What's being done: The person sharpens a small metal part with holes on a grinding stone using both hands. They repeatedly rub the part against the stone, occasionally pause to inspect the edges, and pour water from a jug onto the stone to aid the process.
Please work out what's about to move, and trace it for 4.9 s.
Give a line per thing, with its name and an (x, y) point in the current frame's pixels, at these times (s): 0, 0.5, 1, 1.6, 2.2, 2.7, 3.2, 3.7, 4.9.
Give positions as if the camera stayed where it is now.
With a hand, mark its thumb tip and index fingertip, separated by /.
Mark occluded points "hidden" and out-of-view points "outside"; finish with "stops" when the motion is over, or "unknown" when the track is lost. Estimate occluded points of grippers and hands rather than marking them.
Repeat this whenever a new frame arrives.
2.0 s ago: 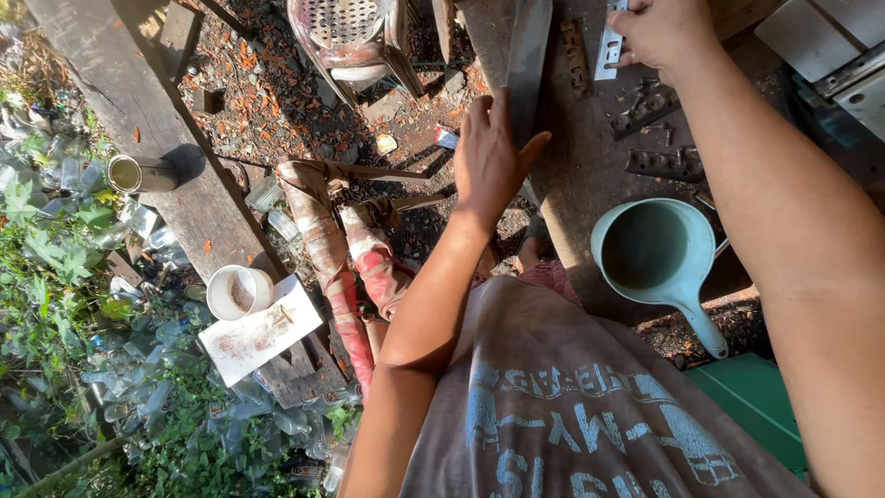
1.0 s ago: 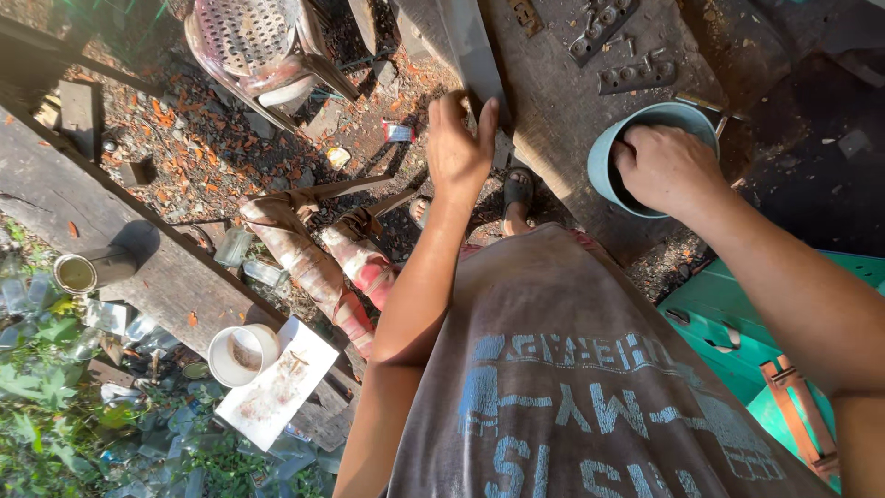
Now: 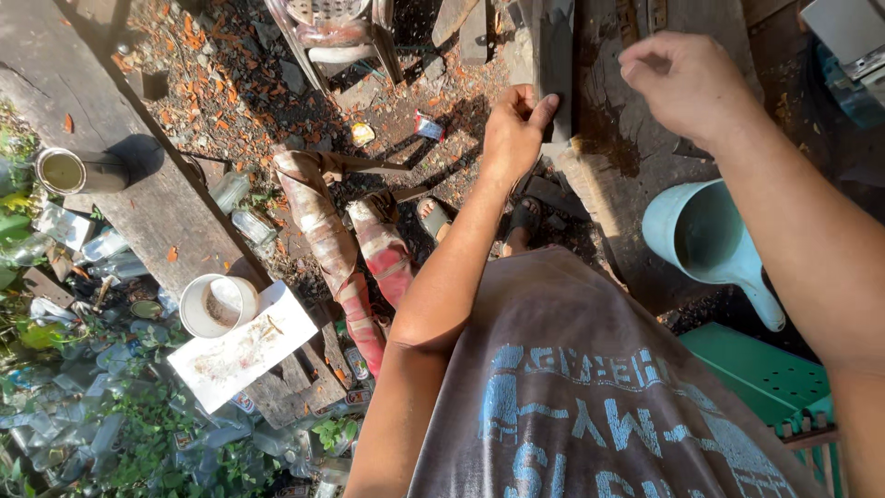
steel planer blade with holes: (658, 12) (658, 12) (658, 12) outside (639, 18) (612, 110) (599, 112) (563, 43) (564, 23)
gray rectangular sharpening stone: (553, 62) (531, 32) (550, 32) stops
left hand: (555, 97)/(544, 98) (542, 64)/(519, 86) (539, 90)/(555, 106) (569, 46)/outside (620, 70)/(605, 55) (574, 111)/(585, 81) (582, 108)/(574, 105) (568, 55)/(544, 34) (559, 51)/(538, 13)
right hand: (623, 73)/(621, 68) (681, 220)/(688, 214) (626, 141)/(634, 167) (624, 9)/outside (644, 17)/outside (636, 120)/(626, 100) (616, 109)/(602, 98) (587, 120)/(589, 57) (583, 113)/(586, 57)

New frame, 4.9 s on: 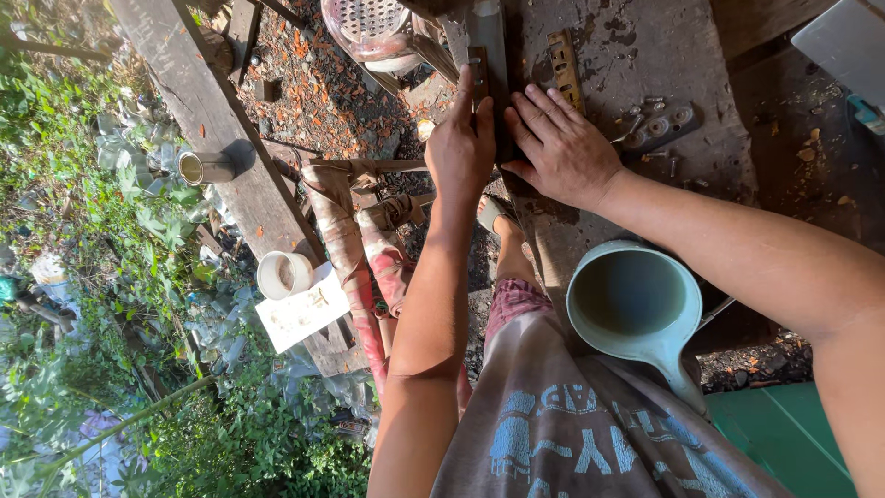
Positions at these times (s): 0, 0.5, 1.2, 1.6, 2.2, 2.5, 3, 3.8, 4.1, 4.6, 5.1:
steel planer blade with holes: (478, 80) (484, 80) (485, 79) (485, 83) (476, 44) (479, 36) (489, 95) (491, 69) (495, 76) (484, 46) (501, 74)
left hand: (488, 101)/(465, 65) (494, 100)/(472, 63) (494, 98)/(474, 63) (487, 89)/(470, 58) (482, 65)/(463, 34) (490, 61)/(467, 30) (491, 91)/(473, 56) (499, 84)/(478, 44) (499, 89)/(480, 51) (499, 71)/(476, 39) (506, 82)/(485, 45)
right hand: (506, 166)/(512, 109) (511, 166)/(516, 114) (511, 166)/(515, 114) (512, 168)/(520, 116) (510, 170)/(517, 117) (516, 171)/(523, 117) (514, 163)/(522, 109) (523, 156)/(532, 103) (523, 163)/(531, 108) (520, 175)/(527, 126) (523, 170)/(532, 119)

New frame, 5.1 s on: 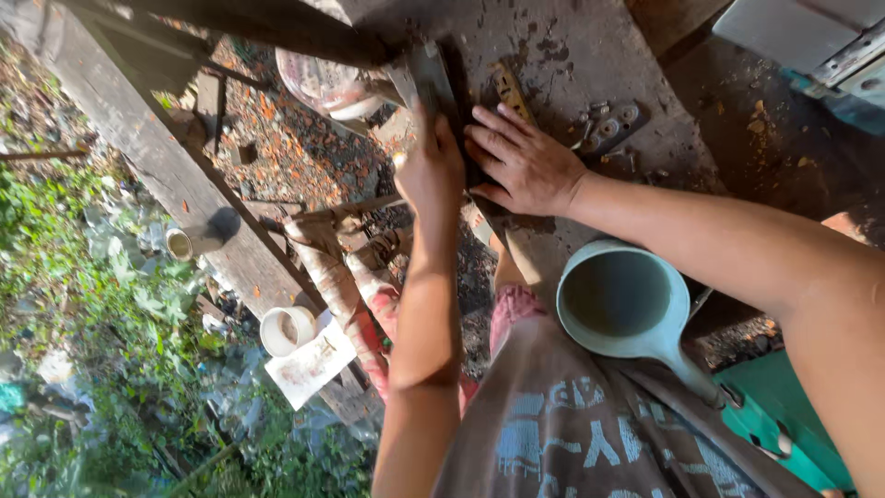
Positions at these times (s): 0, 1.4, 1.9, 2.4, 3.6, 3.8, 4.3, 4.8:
steel planer blade with holes: (430, 113) (430, 139) (412, 104) (409, 96) (411, 91) (432, 143) (407, 94) (423, 87)
left hand: (439, 118)/(410, 91) (435, 151)/(410, 123) (430, 121)/(399, 97) (428, 111)/(392, 90) (426, 110)/(395, 85) (438, 141)/(408, 111) (434, 118)/(402, 93) (436, 110)/(408, 84)
right hand: (474, 194)/(469, 146) (463, 192)/(456, 147) (465, 203)/(461, 162) (460, 200)/(455, 163) (470, 202)/(467, 161) (471, 193)/(467, 150) (473, 195)/(470, 154) (479, 195)/(476, 155)

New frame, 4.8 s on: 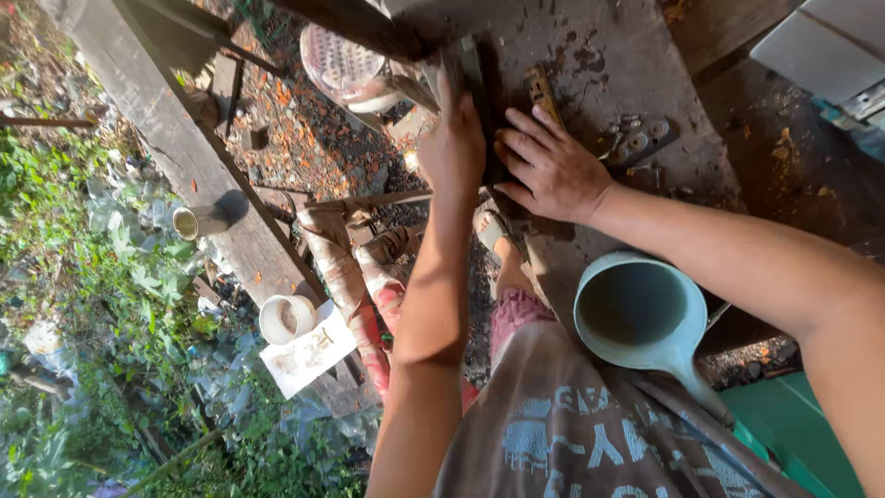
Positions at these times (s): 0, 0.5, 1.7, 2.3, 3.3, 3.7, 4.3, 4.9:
steel planer blade with holes: (455, 80) (464, 127) (460, 131) (453, 120) (451, 105) (445, 93) (451, 100) (448, 89)
left hand: (466, 104)/(441, 76) (473, 132)/(446, 101) (468, 134)/(445, 100) (464, 124)/(439, 92) (464, 110)/(436, 84) (462, 113)/(432, 85) (464, 131)/(443, 109) (462, 119)/(440, 93)
right hand: (500, 192)/(501, 152) (498, 182)/(499, 138) (504, 187)/(506, 147) (500, 185)/(503, 145) (495, 197)/(498, 159) (494, 206)/(495, 171) stops

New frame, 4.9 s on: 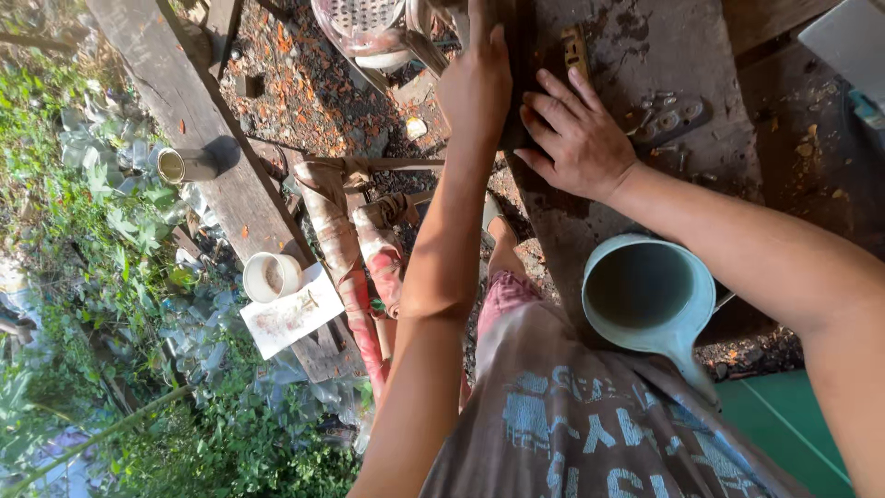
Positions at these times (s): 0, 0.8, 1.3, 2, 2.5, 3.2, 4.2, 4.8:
steel planer blade with holes: (488, 17) (500, 65) (502, 62) (506, 74) (488, 208) (501, 266) (484, 333) (478, 339)
left hand: (498, 54)/(480, 20) (506, 67)/(496, 32) (512, 62)/(496, 21) (514, 66)/(495, 23) (473, 213)/(488, 189) (453, 288)/(484, 284) (446, 326)/(459, 315) (444, 329)/(451, 294)
right hand: (521, 152)/(530, 114) (532, 149)/(541, 110) (534, 144)/(542, 106) (541, 142)/(548, 104) (532, 148)/(538, 104) (544, 278)/(540, 264) (509, 355)/(498, 340) (499, 366)/(480, 342)

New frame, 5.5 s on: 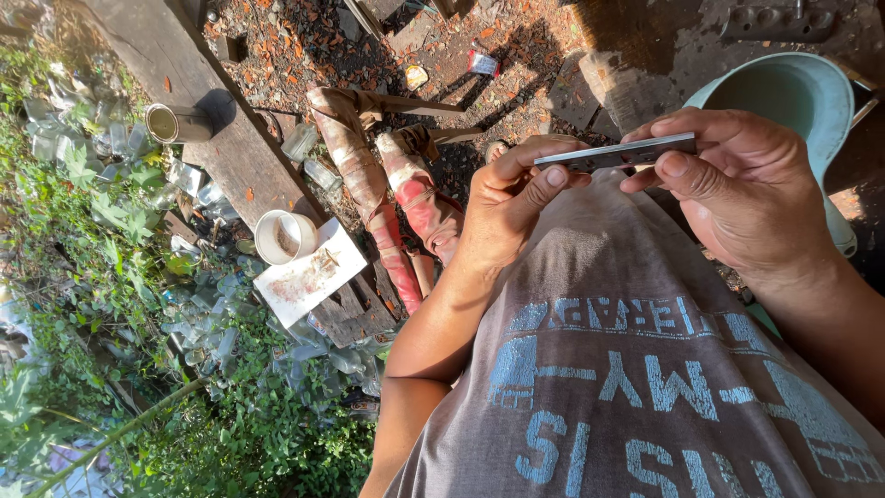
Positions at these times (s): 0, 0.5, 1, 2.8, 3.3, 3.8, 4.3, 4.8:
steel planer blade with holes: (615, 154) (612, 153) (597, 159) outside outside outside outside hidden
left hand: (557, 175)/(569, 155) (558, 181)/(567, 158) (588, 233)/(590, 196) outside outside outside outside outside
right hand: (671, 169)/(666, 145) (672, 164)/(671, 115) (648, 129)/(607, 109) outside outside/(605, 2) outside outside (590, 24)/outside

